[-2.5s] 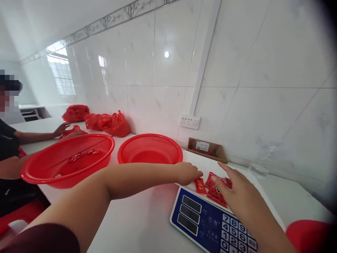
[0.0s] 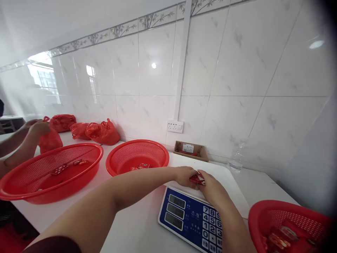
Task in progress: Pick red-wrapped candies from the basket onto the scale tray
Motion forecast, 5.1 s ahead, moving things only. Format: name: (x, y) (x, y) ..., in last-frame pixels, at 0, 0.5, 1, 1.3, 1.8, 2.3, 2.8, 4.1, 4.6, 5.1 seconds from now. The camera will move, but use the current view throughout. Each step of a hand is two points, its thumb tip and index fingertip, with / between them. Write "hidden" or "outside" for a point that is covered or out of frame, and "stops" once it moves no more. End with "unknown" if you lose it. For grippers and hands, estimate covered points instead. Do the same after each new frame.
bunch of red snack packets: (197, 179) (203, 172) (224, 169) (223, 168) (187, 164) (141, 170) hidden (139, 163) stops
left hand: (197, 189)/(197, 179) (155, 155)/(159, 154) (209, 185)/(213, 179) (199, 174)/(204, 174) (188, 156)/(188, 167) (148, 163)/(146, 157) (143, 177)/(147, 168) outside outside outside
right hand: (201, 183)/(197, 170) (211, 178)/(204, 168) (226, 166)/(229, 160) (220, 165)/(232, 158) (195, 160)/(198, 151) (208, 158)/(212, 148) (187, 170)/(193, 153) outside outside outside

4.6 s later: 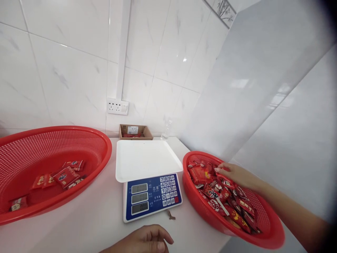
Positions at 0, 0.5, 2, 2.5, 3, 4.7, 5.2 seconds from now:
small red and yellow candy: hidden (222, 166) (151, 158) stops
left hand: (165, 245)/(172, 245) (165, 251)/(171, 246) outside/(174, 249) outside/(173, 249) outside/(172, 248) outside/(174, 252) outside/(172, 249)
right hand: (214, 167)/(217, 173) (220, 170)/(216, 166) (178, 158)/(172, 154) unknown

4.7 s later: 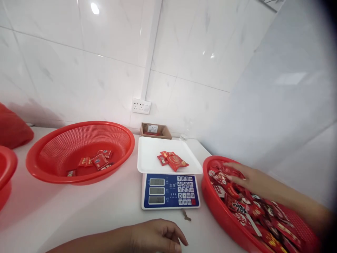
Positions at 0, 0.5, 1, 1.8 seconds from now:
left hand: outside/(189, 248) (186, 252)/(186, 244) (182, 243)/(184, 238) (185, 249)/(186, 244)
right hand: (227, 175)/(220, 166) (256, 230)/(231, 197) (265, 216)/(241, 199) (242, 214)/(225, 202)

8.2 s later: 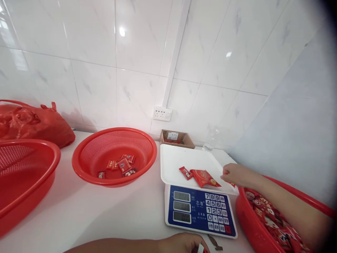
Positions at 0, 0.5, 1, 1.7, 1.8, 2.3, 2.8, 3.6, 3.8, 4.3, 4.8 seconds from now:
flat red candy packet: (231, 182) (210, 164) (218, 162) (234, 158) (227, 161) hidden hidden hidden hidden hidden hidden
red packet with white ends: hidden hidden outside (198, 243) (200, 247) outside (191, 176) (181, 157) (180, 155) (189, 163) (189, 163)
right hand: (222, 175)/(225, 179) (207, 163)/(202, 153) unknown

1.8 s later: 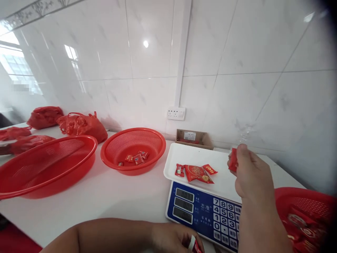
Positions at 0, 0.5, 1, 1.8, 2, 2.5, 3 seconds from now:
red packet with white ends: (195, 245) outside (187, 172) (190, 156) (191, 154) (198, 162) (198, 162)
left hand: outside outside (190, 173)/(188, 173) (212, 172)/(208, 159) (220, 180)/(213, 168) (202, 184)/(204, 169) (169, 207)/(174, 182)
right hand: (238, 142)/(235, 159) (206, 160)/(207, 159) (200, 165)/(191, 157) (249, 149)/(248, 144) (247, 148)/(246, 144) (260, 154)/(263, 146) (293, 163)/(299, 152)

